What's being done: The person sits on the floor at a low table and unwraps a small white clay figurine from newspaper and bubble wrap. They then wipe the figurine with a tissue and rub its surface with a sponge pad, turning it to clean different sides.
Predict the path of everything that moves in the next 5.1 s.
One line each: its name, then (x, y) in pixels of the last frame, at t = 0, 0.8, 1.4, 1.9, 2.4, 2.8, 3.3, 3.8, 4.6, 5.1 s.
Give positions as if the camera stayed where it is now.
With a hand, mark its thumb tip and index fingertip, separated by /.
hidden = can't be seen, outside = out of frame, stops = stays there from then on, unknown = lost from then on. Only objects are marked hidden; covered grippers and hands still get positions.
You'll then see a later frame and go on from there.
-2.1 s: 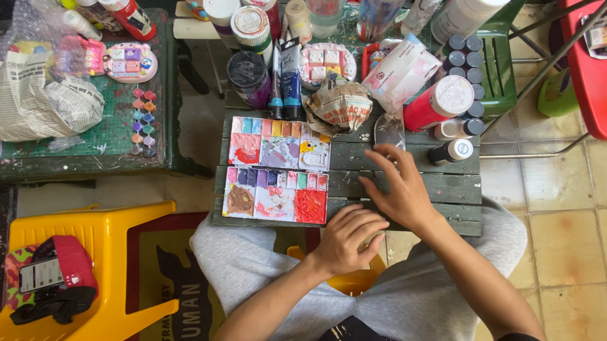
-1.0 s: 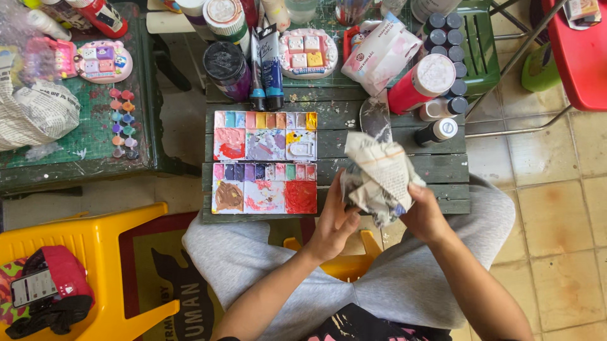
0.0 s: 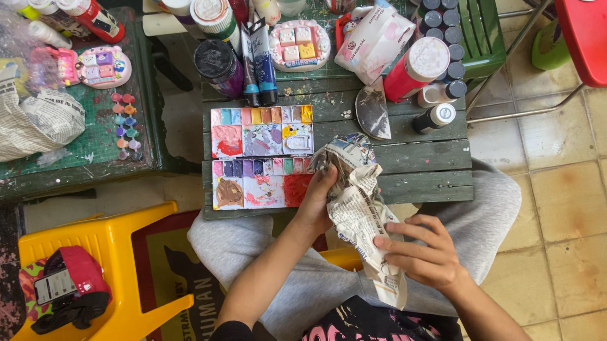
newspaper wrapping sheet: (363, 213) (384, 199) (378, 175) (369, 177) (360, 175) (340, 143) (342, 149) (337, 161) (366, 190) (368, 197)
clear bubble wrap sheet: hidden hidden hidden hidden hidden hidden hidden hidden (389, 159) (397, 146)
left hand: (330, 167)/(358, 162) (376, 216)/(383, 167) (369, 206)/(372, 159) (355, 207)/(365, 169) (349, 202)/(362, 167) (338, 177)/(341, 147) (339, 182)/(341, 149) (329, 180)/(344, 155) (323, 183)/(329, 148) (334, 191)/(342, 156)
right hand: (389, 251)/(393, 254) (416, 136)/(407, 129) (422, 100)/(463, 76) (476, 185)/(523, 211) (421, 220)/(464, 169) (357, 188)/(364, 155) (389, 195)/(381, 179) (370, 198)/(362, 158) (423, 160)/(396, 147) (384, 183)/(402, 129)

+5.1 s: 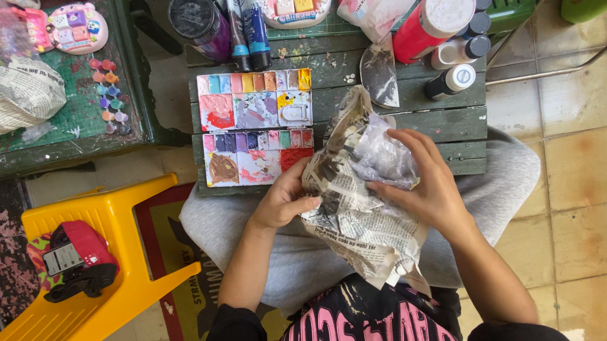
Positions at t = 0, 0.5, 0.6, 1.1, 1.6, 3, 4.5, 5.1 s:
newspaper wrapping sheet: (356, 204) (328, 203) (305, 206) (313, 201) (320, 184) (413, 163) (425, 165) (424, 201)
clear bubble wrap sheet: (385, 154) (404, 121) (407, 114) (437, 145) stops
left hand: (318, 202)/(326, 159) (281, 244)/(275, 193) (266, 254)/(257, 210) (268, 248)/(254, 205) (276, 226)/(273, 187) (343, 207)/(366, 192) (342, 215)/(340, 203) (336, 211)/(332, 203)
right hand: (372, 193)/(392, 132) (403, 151)/(416, 109) (400, 144)/(423, 98) outside/(553, 328) outside/(546, 334) (454, 205)/(439, 197) (474, 166)/(478, 161) (483, 227)/(536, 172)

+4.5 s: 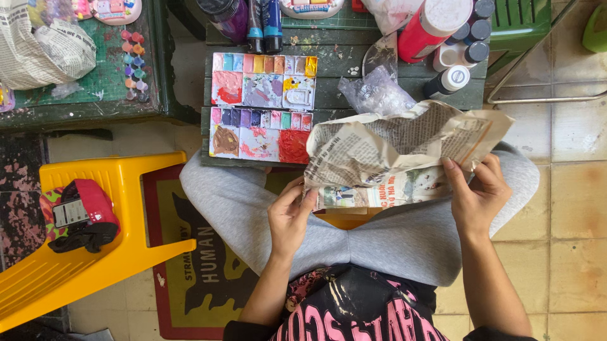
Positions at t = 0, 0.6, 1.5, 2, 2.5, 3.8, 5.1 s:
newspaper wrapping sheet: (398, 156) (390, 188) (388, 190) (388, 189) (388, 237) (352, 264) (347, 266)
left hand: (313, 195)/(314, 183) (306, 187)/(304, 180) (330, 172)/(329, 162) (343, 194)/(345, 188) (323, 212)/(335, 204) (358, 226)/(368, 216) (358, 234)/(347, 223)
right hand: (447, 164)/(452, 159) (442, 219)/(496, 167) (406, 201)/(406, 185) (430, 180)/(428, 178) (418, 222)/(410, 202) (399, 226)/(388, 211) (378, 226)/(386, 224)

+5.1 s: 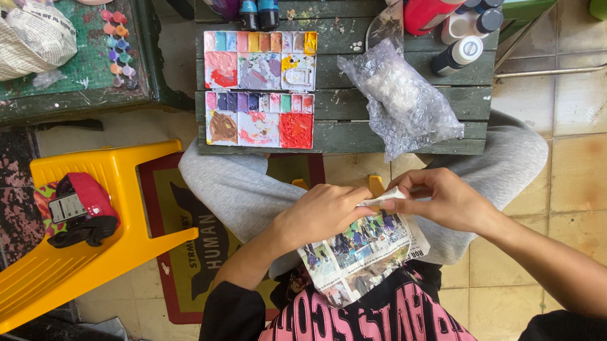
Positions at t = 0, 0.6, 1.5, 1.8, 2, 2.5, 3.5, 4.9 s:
newspaper wrapping sheet: (362, 248) (380, 187) (381, 216) (389, 245) (416, 223) (478, 94) outside hidden
clear bubble wrap sheet: (400, 99) (400, 99) (400, 99) (400, 99) (400, 99) (400, 99) (400, 99) (400, 68)
white clay figurine: (396, 89) (396, 89) (396, 89) (396, 89) (396, 89) (396, 89) (396, 89) (384, 76)
left hand: (374, 216)/(362, 204) (338, 174)/(336, 157) (325, 208)/(351, 205) (351, 226)/(368, 232) (395, 232)/(413, 238) (445, 143)/(456, 118) (498, 125)/(516, 92) (388, 112)/(383, 86)
right hand: (393, 206)/(400, 204) (398, 207)/(432, 131) (436, 204)/(409, 201) (442, 217)/(410, 223) (475, 205)/(437, 205) (561, 140)/(548, 90) outside (410, 118)/(416, 73)

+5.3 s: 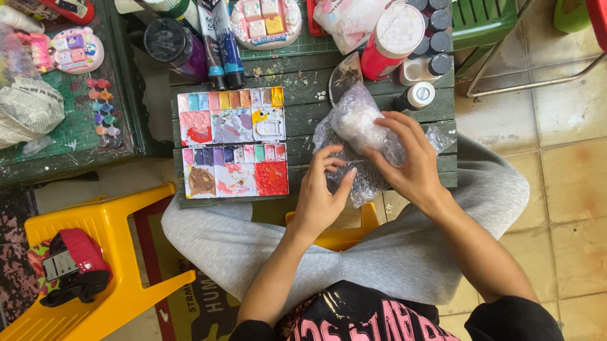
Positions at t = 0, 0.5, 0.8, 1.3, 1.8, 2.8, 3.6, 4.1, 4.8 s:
clear bubble wrap sheet: (368, 140) (362, 166) (377, 162) (395, 183) (391, 186) (388, 177) (405, 174) (537, 92) outside
white clay figurine: (359, 126) (350, 139) (346, 149) (333, 163) (330, 141) (336, 186) (333, 153) (337, 144) (322, 144)
left hand: (353, 173)/(339, 147) (349, 170)/(330, 134) (356, 174)/(333, 136) (329, 183)/(333, 133) (350, 160)/(319, 124) (320, 211)/(332, 159) (346, 157)/(331, 128) (354, 157)/(351, 130) (336, 157)/(335, 125)
right hand: (370, 152)/(380, 121) (384, 150)/(381, 146) (397, 152)/(395, 155) (424, 142)/(422, 152) (404, 147)/(410, 155) (410, 141)/(417, 162) (429, 149)/(436, 171) (576, 80)/(554, 84) outside

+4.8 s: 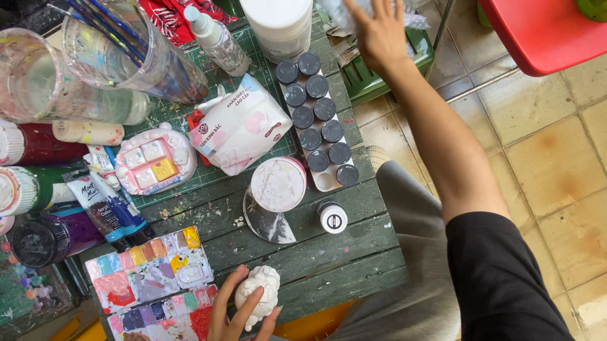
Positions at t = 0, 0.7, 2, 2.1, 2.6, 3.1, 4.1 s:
clear bubble wrap sheet: (349, 13) (335, 190) (335, 190) (335, 190) (335, 190) hidden hidden
white clay figurine: (257, 294) (261, 298) (261, 298) (261, 298) (263, 298) (250, 322) (218, 325)
half-round gray sponge pad: (267, 220) (267, 220) (267, 220) (267, 220) (267, 220) (267, 220) (257, 277)
left hand: (274, 308)/(258, 285) (289, 314)/(252, 289) outside outside outside/(204, 334) outside outside/(159, 333)
right hand: (356, 24)/outside (342, 83)/(342, 30) outside outside outside (224, 335)/outside (239, 310)/(233, 273)

